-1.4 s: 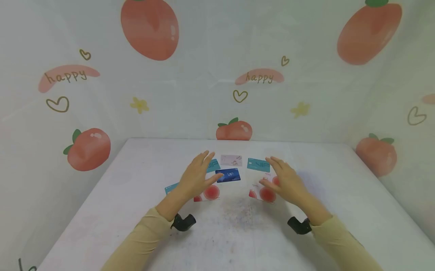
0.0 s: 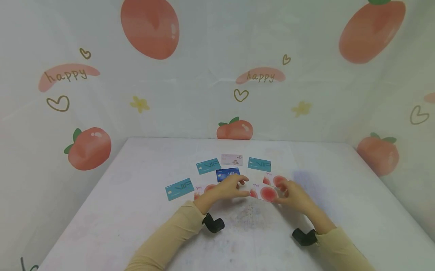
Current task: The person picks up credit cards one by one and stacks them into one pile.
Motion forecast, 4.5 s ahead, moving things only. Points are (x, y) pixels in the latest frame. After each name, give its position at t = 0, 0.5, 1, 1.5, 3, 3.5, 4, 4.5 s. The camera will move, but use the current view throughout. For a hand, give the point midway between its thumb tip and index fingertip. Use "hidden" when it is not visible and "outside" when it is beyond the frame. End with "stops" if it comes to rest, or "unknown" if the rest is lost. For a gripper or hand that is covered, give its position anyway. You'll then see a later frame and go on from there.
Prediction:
white card with red circles: (264, 193) (264, 193) (264, 193) (265, 193) (264, 191) (262, 190) (259, 188) (255, 187)
right hand: (273, 196) (273, 198) (273, 198) (274, 198) (272, 196) (270, 194) (268, 193) (264, 191)

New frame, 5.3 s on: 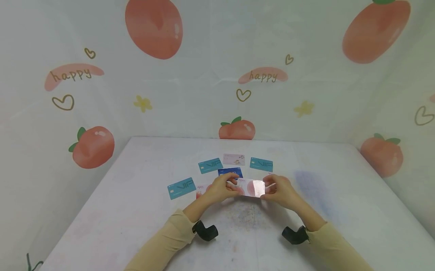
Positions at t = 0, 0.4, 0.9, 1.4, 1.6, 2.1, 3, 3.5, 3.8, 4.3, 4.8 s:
white card with red circles: (251, 187) (248, 189) (246, 190) (245, 192) (244, 194) (243, 197) (240, 202) (240, 203) stops
left hand: (239, 187) (236, 188) (233, 189) (232, 192) (232, 193) (230, 197) (227, 202) (227, 205) stops
right hand: (260, 191) (257, 192) (256, 192) (255, 195) (254, 196) (253, 199) (250, 203) (250, 205) stops

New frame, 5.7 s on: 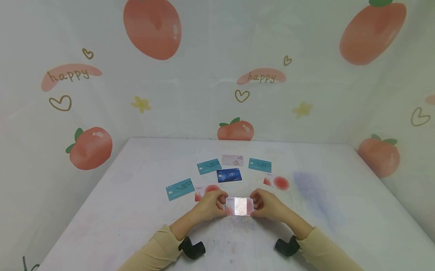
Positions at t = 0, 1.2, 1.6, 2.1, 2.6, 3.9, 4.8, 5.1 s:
left hand: (227, 207) (226, 207) (227, 208) (227, 207) (227, 205) (244, 192) (257, 182) (261, 181)
right hand: (249, 208) (248, 210) (249, 210) (248, 209) (251, 206) (274, 190) (287, 188) (287, 188)

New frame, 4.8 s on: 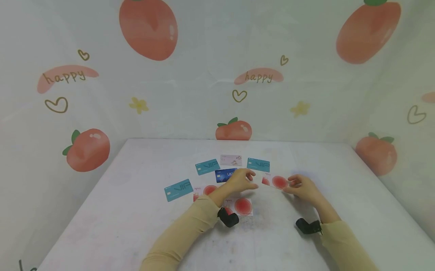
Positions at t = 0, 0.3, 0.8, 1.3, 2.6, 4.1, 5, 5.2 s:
left hand: (256, 182) (259, 181) (263, 182) (264, 183) (266, 181) (263, 176) stops

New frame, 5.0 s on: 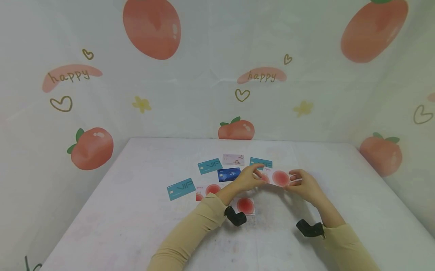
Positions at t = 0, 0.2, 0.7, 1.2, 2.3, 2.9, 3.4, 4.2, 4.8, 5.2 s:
white card with red circles: (276, 177) (275, 178) (274, 178) (271, 180) (267, 184) (261, 186) (256, 188) (249, 190) (246, 192) (245, 194)
left hand: (265, 175) (264, 176) (262, 176) (259, 178) (254, 182) (248, 185) (242, 188) (236, 190) (233, 193) (232, 195)
right hand: (286, 183) (285, 183) (284, 183) (282, 185) (277, 188) (271, 190) (265, 191) (258, 193) (256, 195) (254, 196)

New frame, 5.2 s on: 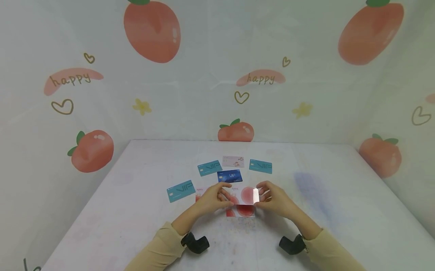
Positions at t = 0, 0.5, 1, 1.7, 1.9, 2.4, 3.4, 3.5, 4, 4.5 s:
white card with red circles: (245, 196) (243, 198) (242, 199) (241, 202) (241, 203) (240, 204) stops
left hand: (231, 196) (230, 199) (229, 200) (227, 203) (227, 204) (226, 206) stops
right hand: (253, 198) (252, 200) (252, 201) (251, 205) (251, 206) (250, 208) (250, 209) stops

